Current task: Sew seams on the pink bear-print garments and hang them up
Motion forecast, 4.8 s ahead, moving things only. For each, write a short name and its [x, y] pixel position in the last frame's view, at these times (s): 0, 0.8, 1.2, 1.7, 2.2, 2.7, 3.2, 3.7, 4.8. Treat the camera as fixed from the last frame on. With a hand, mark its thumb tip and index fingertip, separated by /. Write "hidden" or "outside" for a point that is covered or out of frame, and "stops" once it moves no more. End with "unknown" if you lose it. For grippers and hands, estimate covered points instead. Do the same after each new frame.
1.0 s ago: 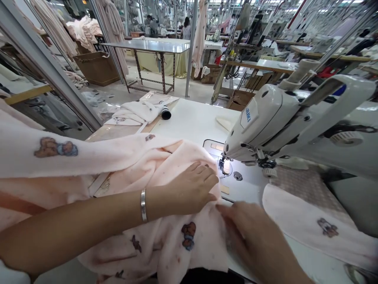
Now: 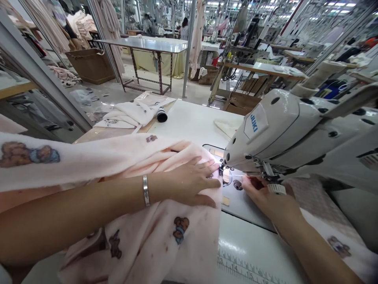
pink bear-print garment: [165, 213] [180, 200] [176, 204] [176, 152] [181, 155] [182, 157] [183, 150] [182, 149] hidden
left hand: [217, 207]/[217, 188] [220, 175]/[213, 175] [213, 171]/[214, 163] [218, 155]/[219, 154] [211, 193]/[209, 198] [219, 201]/[213, 196] [219, 182]/[218, 176] [215, 185]/[215, 186] unknown
right hand: [244, 181]/[248, 183] [246, 179]/[244, 181] [223, 205]/[231, 212] [232, 199]/[224, 190] [227, 211]/[221, 206] [222, 209]/[221, 211] [223, 191]/[222, 195] [224, 196]/[219, 196] [233, 194]/[227, 186]

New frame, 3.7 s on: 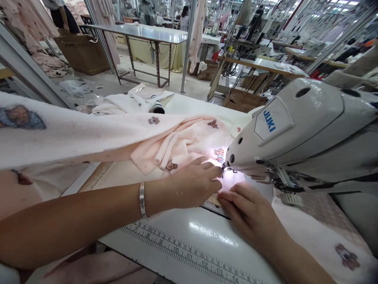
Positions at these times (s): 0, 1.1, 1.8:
pink bear-print garment: [180, 148] hidden [161, 157]
right hand: [225, 201]/[220, 200] [235, 198]/[228, 189] [217, 219]/[211, 215]

